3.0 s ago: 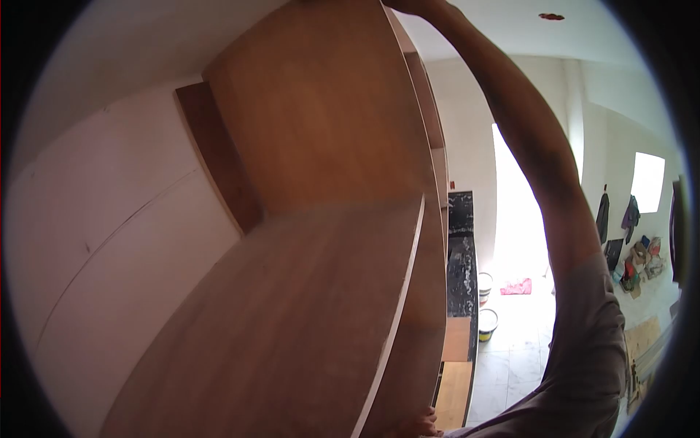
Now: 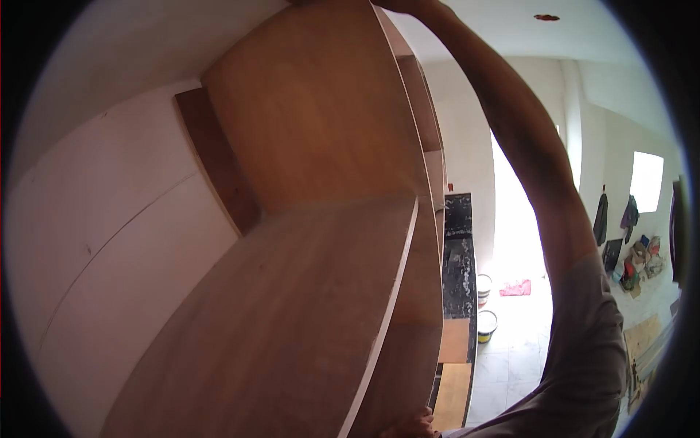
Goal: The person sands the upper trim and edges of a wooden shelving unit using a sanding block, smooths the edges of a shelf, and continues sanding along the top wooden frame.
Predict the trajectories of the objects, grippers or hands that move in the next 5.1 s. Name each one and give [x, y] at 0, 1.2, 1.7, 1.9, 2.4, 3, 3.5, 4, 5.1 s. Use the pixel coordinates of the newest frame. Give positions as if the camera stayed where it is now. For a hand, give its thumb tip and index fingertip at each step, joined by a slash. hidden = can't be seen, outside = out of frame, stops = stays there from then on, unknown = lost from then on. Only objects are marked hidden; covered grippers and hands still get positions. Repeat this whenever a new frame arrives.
black sandpaper sanding pad: hidden hidden [412, 53] [404, 49] [409, 39] [409, 30] [406, 30] hidden hidden
right hand: outside outside [397, 25]/[381, 2] [388, 22]/outside [385, 9]/outside outside outside outside outside

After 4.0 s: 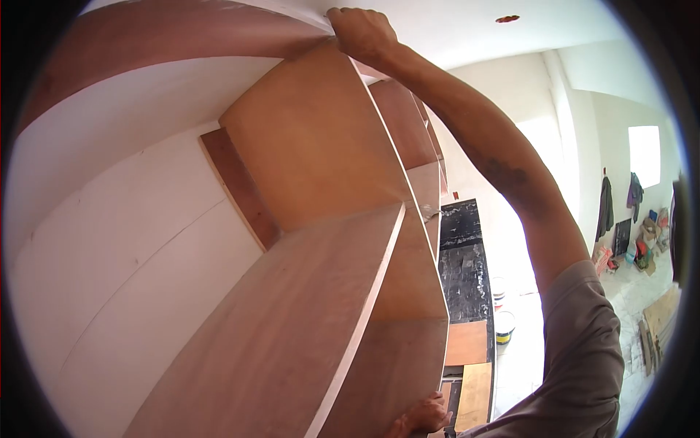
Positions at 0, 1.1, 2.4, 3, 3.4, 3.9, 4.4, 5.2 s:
right hand: [344, 31]/[336, 19] [302, 37]/[303, 24] [281, 35]/[291, 15] [286, 50]/[291, 11] [307, 38]/[297, 13] [320, 34]/[311, 20] [316, 29]/[304, 13] [321, 32]/[314, 16]

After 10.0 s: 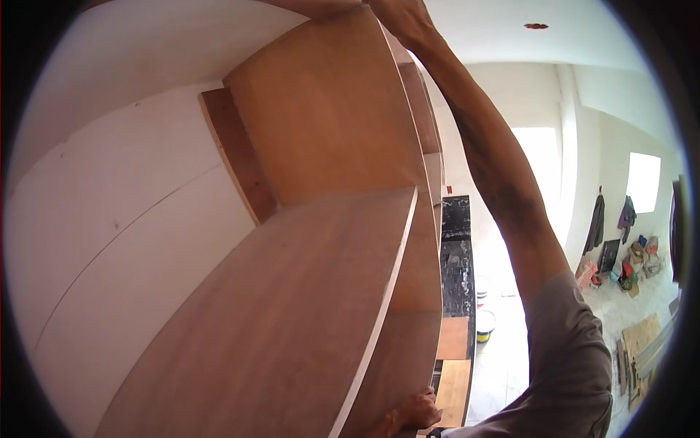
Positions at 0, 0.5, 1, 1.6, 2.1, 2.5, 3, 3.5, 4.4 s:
black sandpaper sanding pad: hidden hidden [371, 7] hidden hidden hidden [373, 34] [351, 21] outside
left hand: [443, 414]/[426, 415] [442, 412]/[427, 413] [442, 413]/[427, 415] [443, 414]/[427, 415] [442, 415]/[425, 417] [443, 413]/[427, 414] [441, 414]/[426, 416] [439, 414]/[426, 416] [443, 431]/[426, 433]
right hand: outside outside outside outside outside outside [363, 14]/[363, 13] [352, 5]/[346, 1] outside

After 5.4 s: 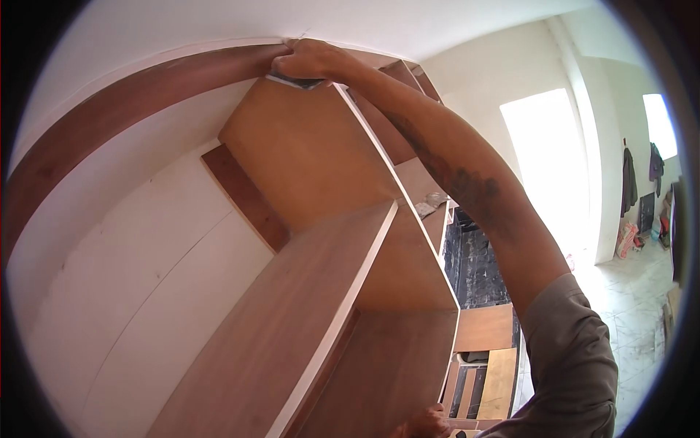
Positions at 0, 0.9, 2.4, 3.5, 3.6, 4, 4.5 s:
black sandpaper sanding pad: [295, 80] [297, 60] [278, 44] hidden hidden hidden [299, 53]
left hand: [454, 427]/[439, 430] [417, 424]/[412, 434] outside [454, 431]/[439, 433] stops
right hand: [276, 69]/[284, 48] [294, 63]/[295, 44] [281, 47]/[284, 39] [292, 45]/[293, 37] [290, 40]/[289, 35] [288, 41]/[288, 35] [277, 37]/[278, 34]

